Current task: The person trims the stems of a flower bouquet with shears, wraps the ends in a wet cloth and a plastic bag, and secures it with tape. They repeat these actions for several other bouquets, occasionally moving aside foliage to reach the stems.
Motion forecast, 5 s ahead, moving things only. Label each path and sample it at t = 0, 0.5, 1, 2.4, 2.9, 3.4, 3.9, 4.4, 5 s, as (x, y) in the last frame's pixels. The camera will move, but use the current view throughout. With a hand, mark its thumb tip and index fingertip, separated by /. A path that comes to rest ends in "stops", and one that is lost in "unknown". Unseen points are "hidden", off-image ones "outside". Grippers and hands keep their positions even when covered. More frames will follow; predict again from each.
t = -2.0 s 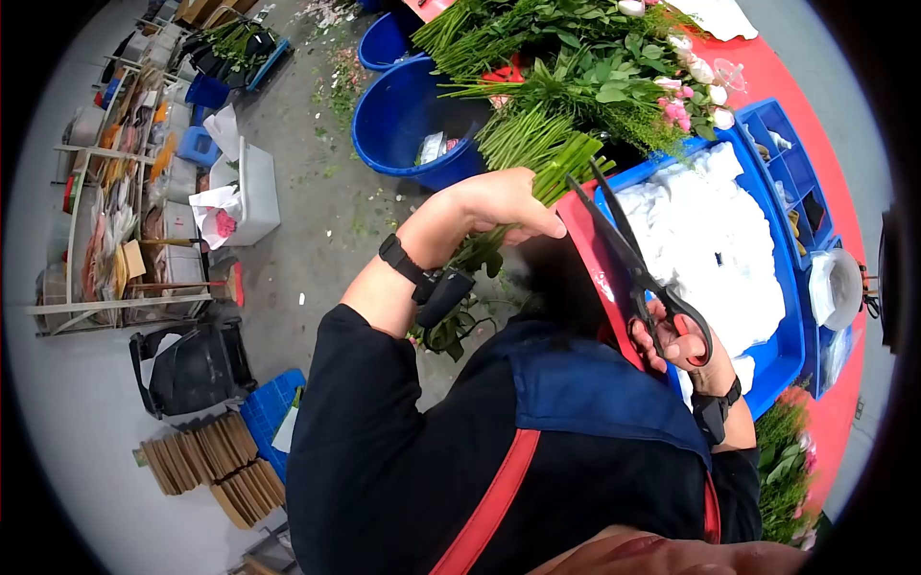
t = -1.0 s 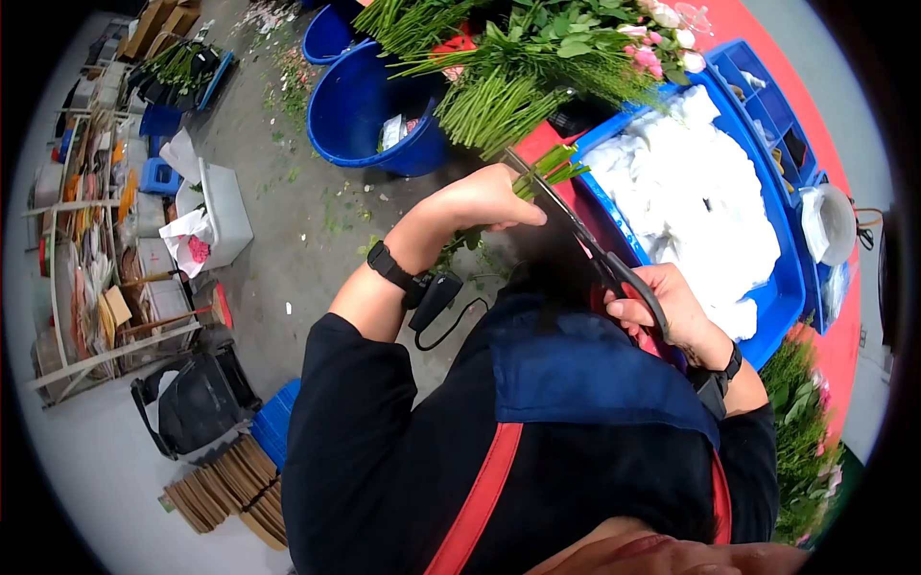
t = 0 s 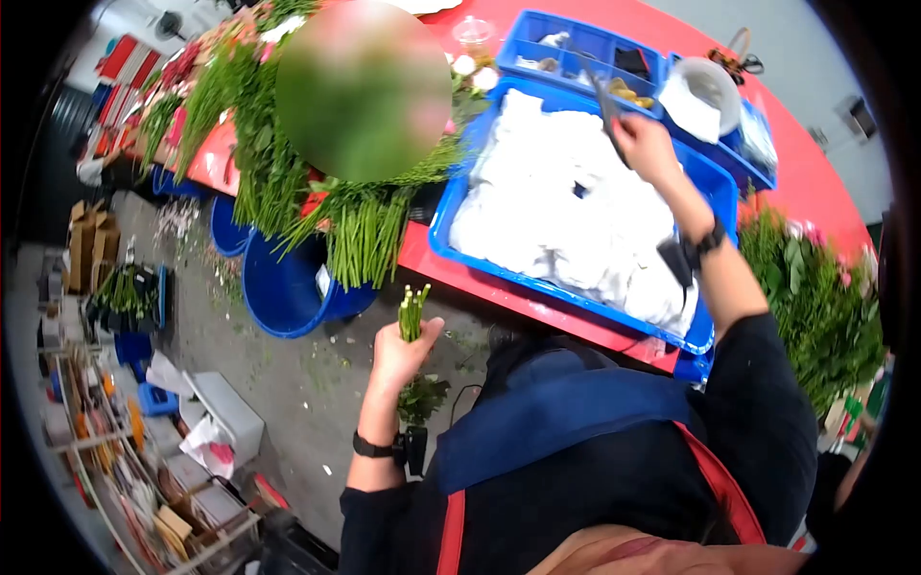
bouquet with green foliage: (416, 377) (479, 335) (552, 349) (614, 348) (605, 344) (589, 336) (576, 339) (557, 365) (555, 359)
white wet cloth: hidden hidden (665, 299) (675, 298) (663, 300) (655, 287) (650, 280) (604, 293) (590, 284)
left hand: (439, 320)/(426, 344) (502, 328)/(493, 332) (594, 313)/(588, 317) (658, 307)/(649, 299) (650, 307)/(642, 303) (625, 284)/(617, 281) (635, 303)/(621, 303) (615, 325)/(605, 331) (584, 294)/(590, 304)
right hand: (606, 127)/(615, 133) (639, 167)/(644, 172) (672, 299)/(671, 300) (688, 302)/(684, 294) (665, 310)/(662, 301) (708, 281)/(701, 275) (673, 278)/(671, 262) (617, 303)/(614, 267) (588, 283)/(567, 286)

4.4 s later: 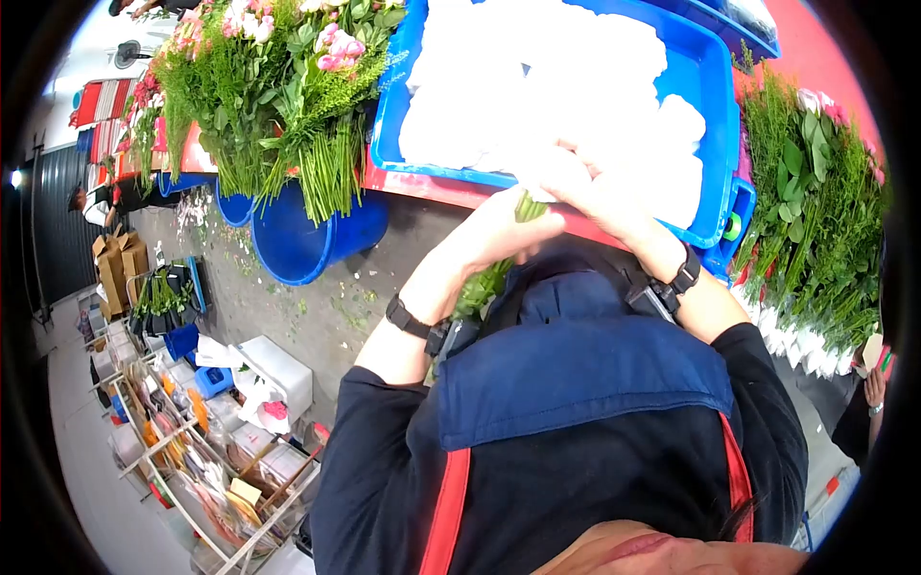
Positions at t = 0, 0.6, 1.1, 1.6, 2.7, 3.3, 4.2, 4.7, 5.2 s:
bouquet with green foliage: (492, 266) (488, 258) (364, 261) (428, 236) (424, 250) (353, 275) (363, 276) (494, 317) (580, 331)
white wet cloth: (535, 172) (517, 165) (461, 146) (463, 140) (459, 143) hidden hidden (572, 204) (698, 283)
small clear plastic bag: hidden hidden hidden hidden (483, 177) (446, 172) (373, 172) (560, 223) (692, 285)
left hand: (558, 211)/(552, 220) (510, 178)/(526, 190) (470, 160)/(456, 156) (453, 162)/(464, 174) (451, 160)/(461, 162) (413, 184)/(422, 187) (353, 192)/(368, 178) (561, 264)/(561, 223) (668, 314)/(652, 306)
right hand: (548, 183)/(542, 140) (508, 163)/(490, 172) (577, 129)/(586, 121) (589, 141)/(593, 133) (493, 148)/(487, 152) (499, 148)/(496, 147) (373, 251)/(382, 245) (575, 251)/(574, 236) (719, 289)/(721, 284)

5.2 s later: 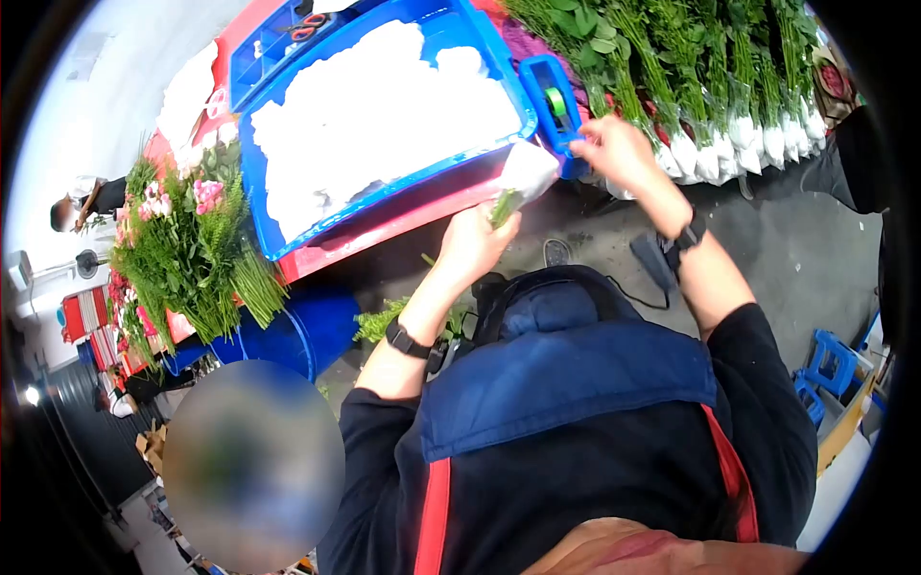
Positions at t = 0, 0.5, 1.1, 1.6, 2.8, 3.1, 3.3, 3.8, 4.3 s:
bouquet with green foliage: (439, 287) (536, 254) (456, 270) (424, 319) hidden (732, 10) (710, 21) hidden hidden
bouquet with pink flowers and ferns: (204, 247) (204, 247) (204, 247) (204, 247) (204, 247) (204, 247) (204, 247) (231, 241) (169, 336)
white wet cloth: (528, 170) (643, 185) (576, 156) (595, 235) hidden hidden hidden hidden hidden
small clear plastic bag: (524, 175) (635, 190) (573, 161) (589, 239) hidden hidden hidden hidden hidden
left hand: (517, 217)/(504, 223) (616, 232)/(595, 241) (559, 200)/(539, 200) (555, 272)/(530, 268) (708, 190)/(728, 168) (427, 237)/(418, 215) (292, 275)/(290, 270) (229, 297)/(217, 290) (187, 318)/(191, 310)
right hand: (566, 158)/(572, 153) (615, 220)/(613, 208) (585, 209)/(580, 209) (559, 213)/(535, 200) (776, 116)/(783, 113) (753, 89)/(768, 82) (759, 88)/(776, 90) (441, 76)/(429, 48) (248, 323)/(234, 290)

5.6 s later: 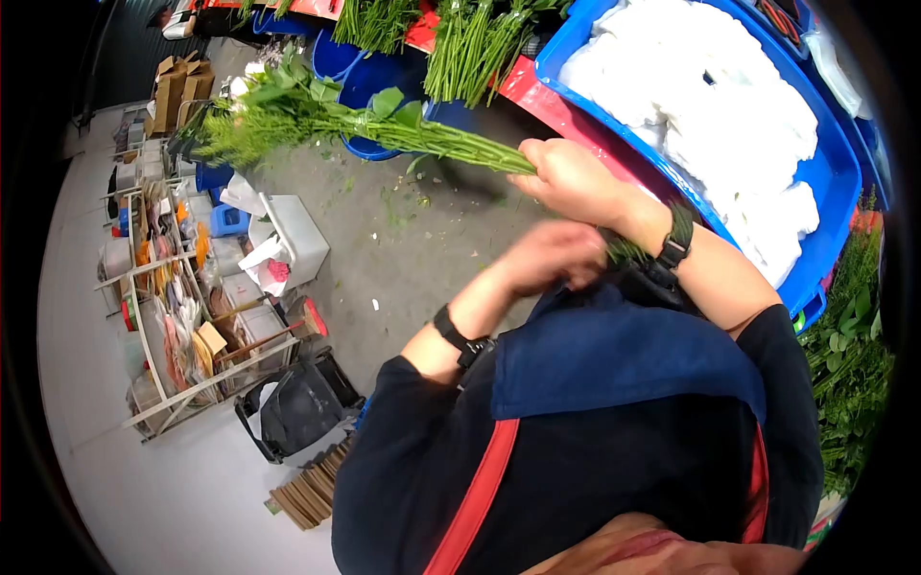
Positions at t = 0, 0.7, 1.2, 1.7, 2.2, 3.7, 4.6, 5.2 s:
bouquet with pink flowers and ferns: (381, 126) (464, 85) (575, 122) (639, 226) (688, 233) (680, 216) (675, 218) (700, 222)
white wet cloth: hidden hidden hidden (754, 225) (755, 219) (778, 215) (757, 199) (761, 200)
left hand: (588, 250)/(592, 260) (586, 144)/(585, 128) (589, 198)/(603, 165) (694, 223)/(678, 213) (737, 229)/(729, 226) (743, 193)/(730, 183) (728, 185)/(720, 165) (764, 187)/(758, 181)
right hand: (521, 177)/(541, 169) (604, 187)/(614, 190) (647, 214)/(658, 208) (755, 230)/(762, 222) (760, 226)/(763, 222) (799, 243)/(797, 232) (795, 224)/(788, 213) (752, 222)/(766, 211)

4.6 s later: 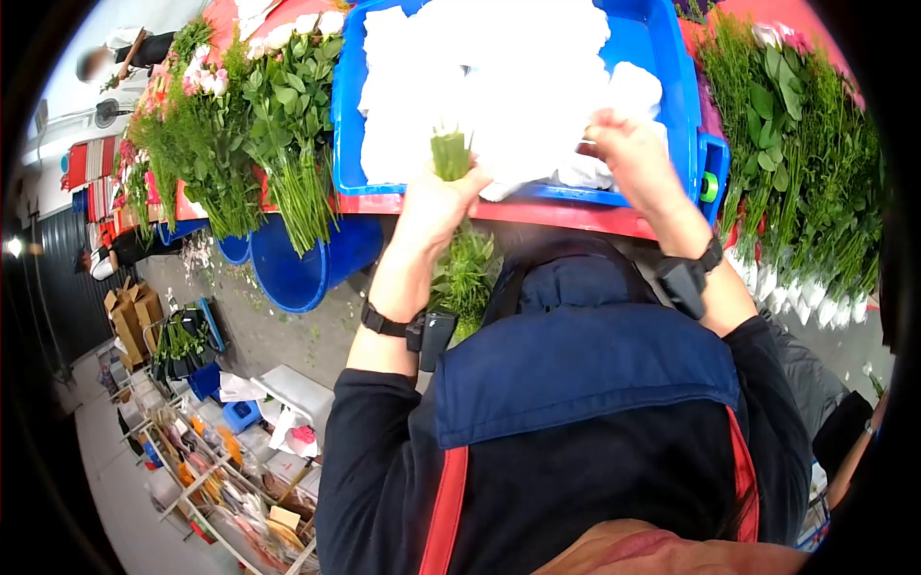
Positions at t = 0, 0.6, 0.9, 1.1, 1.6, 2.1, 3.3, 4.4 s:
bouquet with pink flowers and ferns: (460, 244) (467, 238) (456, 239) (447, 251) (475, 262) (481, 255) (398, 236) (361, 263)
white wet cloth: (532, 151) (518, 158) (522, 161) (528, 130) (498, 146) (497, 153) (431, 134) (367, 124)
left hand: (491, 171)/(479, 159) (505, 148)/(503, 146) (501, 150)/(490, 154) (511, 169)/(495, 182) (526, 181)/(528, 181) (476, 146)/(507, 156) (420, 151)/(431, 154) (345, 144)/(374, 145)
right hand: (592, 129)/(581, 126) (528, 184)/(534, 160) (541, 144)/(548, 119) (555, 115)/(559, 80) (514, 164)/(508, 126) (486, 161)/(479, 156) (520, 137)/(517, 132) (358, 239)/(364, 231)

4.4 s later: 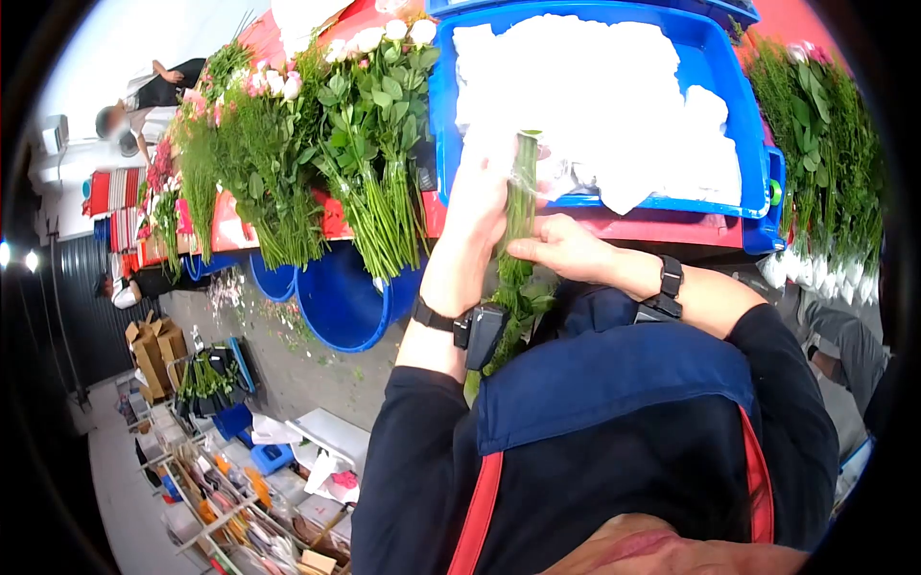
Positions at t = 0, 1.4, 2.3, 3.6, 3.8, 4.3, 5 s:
bouquet with pink flowers and ferns: (515, 273) (698, 301) (692, 317) (843, 113) hidden (870, 173) hidden
white wet cloth: (530, 121) (792, 264) (783, 263) (838, 306) (876, 292) hidden hidden
small clear plastic bag: (530, 161) (786, 267) (779, 266) (840, 304) (877, 290) hidden hidden
left hand: (509, 138)/(528, 146) (767, 292)/(757, 288) (745, 277)/(737, 269) (862, 308)/(874, 302) (848, 297)/(864, 287) (497, 216)/(488, 209) (417, 160)/(415, 159)
right hand: (512, 246)/(506, 241) (790, 296)/(788, 292) (778, 292)/(775, 305) (841, 290)/(847, 281) unknown

